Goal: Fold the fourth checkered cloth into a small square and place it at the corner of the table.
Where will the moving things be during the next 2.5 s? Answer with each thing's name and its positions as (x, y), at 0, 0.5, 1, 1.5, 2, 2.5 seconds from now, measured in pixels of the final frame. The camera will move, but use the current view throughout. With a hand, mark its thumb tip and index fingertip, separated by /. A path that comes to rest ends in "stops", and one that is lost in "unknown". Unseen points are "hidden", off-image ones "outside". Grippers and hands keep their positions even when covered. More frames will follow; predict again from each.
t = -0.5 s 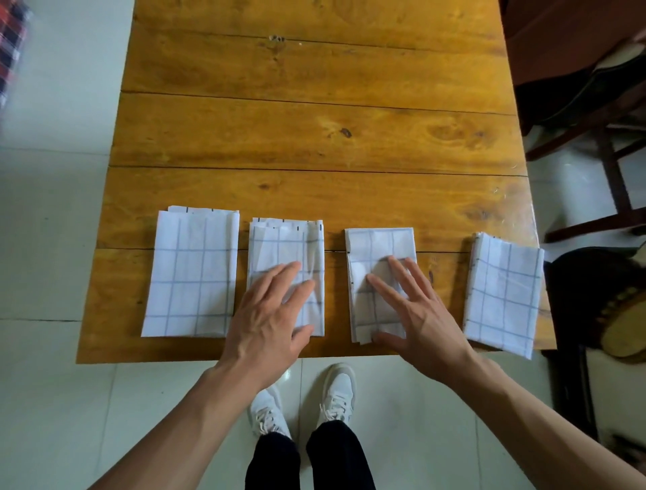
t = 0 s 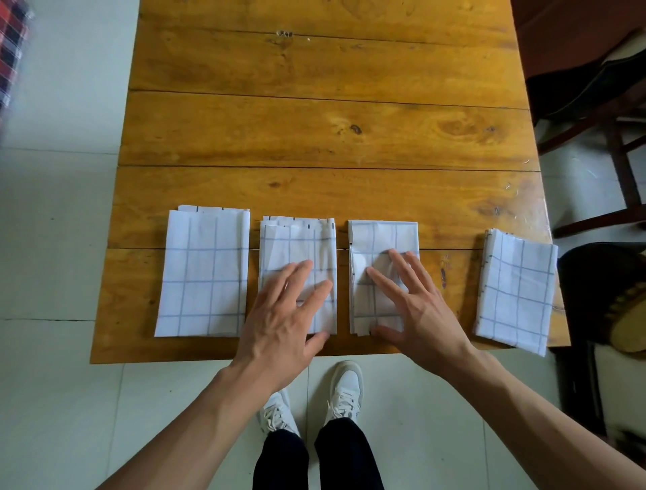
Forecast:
folded white checkered cloth: (516, 291) (516, 291) (516, 291) (516, 289) (481, 269) (468, 274)
left hand: (323, 334)/(322, 281) (341, 317)/(324, 275) (399, 319)/(396, 276) (407, 329)/(403, 282) (408, 328)/(407, 279) (416, 326)/(406, 275)
right hand: (368, 324)/(369, 263) (370, 325)/(375, 260) (457, 329)/(481, 260) (477, 333)/(498, 273) (454, 319)/(462, 256) (446, 329)/(450, 267)

